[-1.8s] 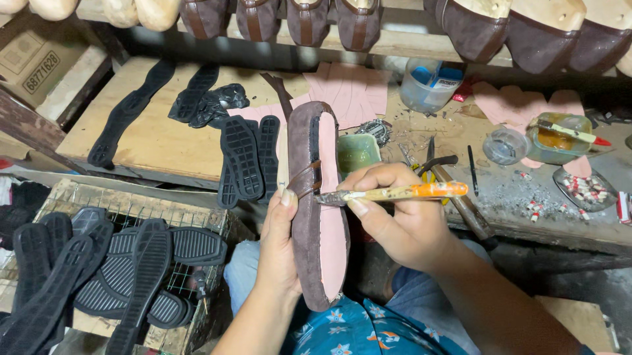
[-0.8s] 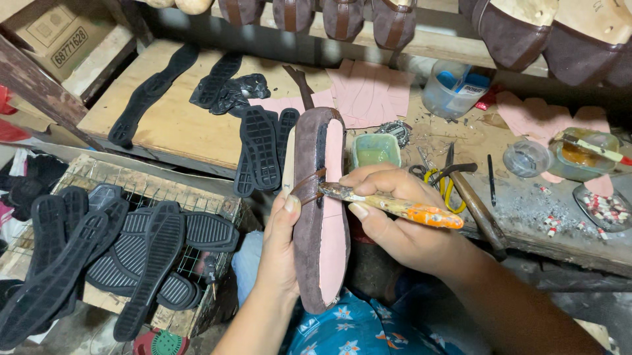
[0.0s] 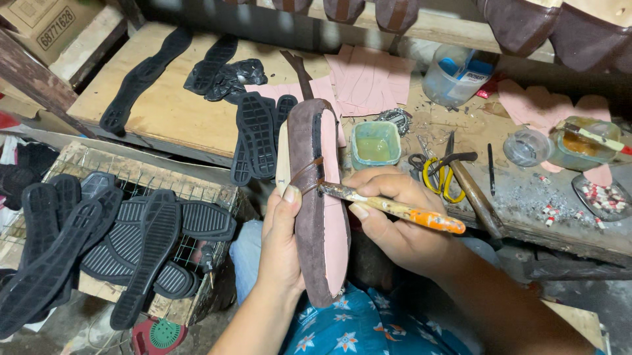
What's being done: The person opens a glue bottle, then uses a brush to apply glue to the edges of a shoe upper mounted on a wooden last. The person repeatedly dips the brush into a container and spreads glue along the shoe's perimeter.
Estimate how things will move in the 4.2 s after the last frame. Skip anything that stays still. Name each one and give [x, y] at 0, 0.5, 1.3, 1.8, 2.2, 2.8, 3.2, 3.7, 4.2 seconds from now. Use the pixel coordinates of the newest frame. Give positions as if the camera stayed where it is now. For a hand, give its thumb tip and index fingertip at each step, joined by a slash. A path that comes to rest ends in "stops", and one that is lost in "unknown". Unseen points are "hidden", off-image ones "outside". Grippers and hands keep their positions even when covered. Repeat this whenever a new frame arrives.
brown suede shoe with pink insole on a wooden last: [316, 201] [313, 201] [313, 196] [310, 196] [315, 204] [314, 186] [312, 180] [324, 186] [329, 185]
glue brush with orange-tipped wooden handle: [391, 206] [390, 222] [390, 209] [399, 203] [408, 214] [434, 154] [396, 134] [426, 137] [427, 161]
left hand: [290, 190]/[308, 175] [289, 190]/[305, 173] [288, 184]/[304, 170] [285, 183]/[301, 173] [287, 189]/[305, 178] [285, 185]/[309, 166] [270, 184]/[321, 174] [289, 189]/[333, 180] [305, 190]/[326, 169]
right hand: [362, 209]/[368, 190] [358, 224]/[364, 206] [358, 211]/[362, 195] [371, 217]/[370, 199] [379, 224]/[380, 208] [417, 158]/[416, 148] [386, 141]/[393, 134] [413, 144]/[415, 140] [418, 167]/[411, 161]

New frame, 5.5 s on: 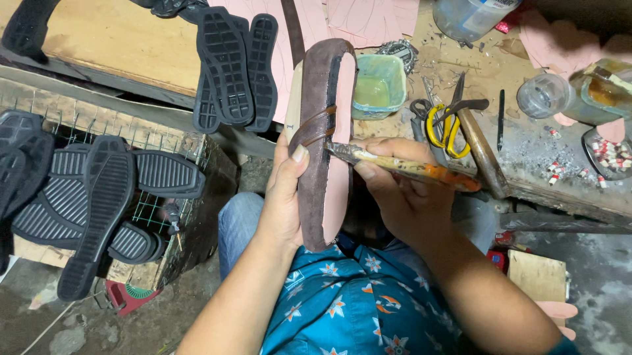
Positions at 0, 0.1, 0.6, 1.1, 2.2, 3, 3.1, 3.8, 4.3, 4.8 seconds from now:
brown suede shoe with pink insole on a wooden last: [322, 145] [321, 145] [316, 147] [319, 145] [310, 147] [306, 148] [306, 149] [298, 143] [299, 141] [314, 144]
glue brush with orange-tipped wooden handle: [403, 166] [401, 170] [390, 196] [393, 171] [378, 197] [371, 214] [370, 220] [393, 66] [445, 72] [419, 128]
left hand: [304, 150]/[307, 111] [303, 149]/[305, 112] [297, 151]/[302, 116] [299, 152]/[301, 111] [296, 150]/[295, 118] [293, 148]/[291, 119] [293, 148]/[291, 121] [275, 138]/[285, 120] [268, 136]/[299, 122] [288, 139]/[306, 108]
right hand: [367, 171]/[378, 151] [365, 174]/[376, 154] [358, 193]/[364, 176] [360, 172]/[370, 155] [345, 196]/[349, 182] [339, 213]/[343, 195] [341, 218]/[343, 204] [379, 80]/[391, 71] [416, 84]/[417, 83] [400, 133]/[392, 126]

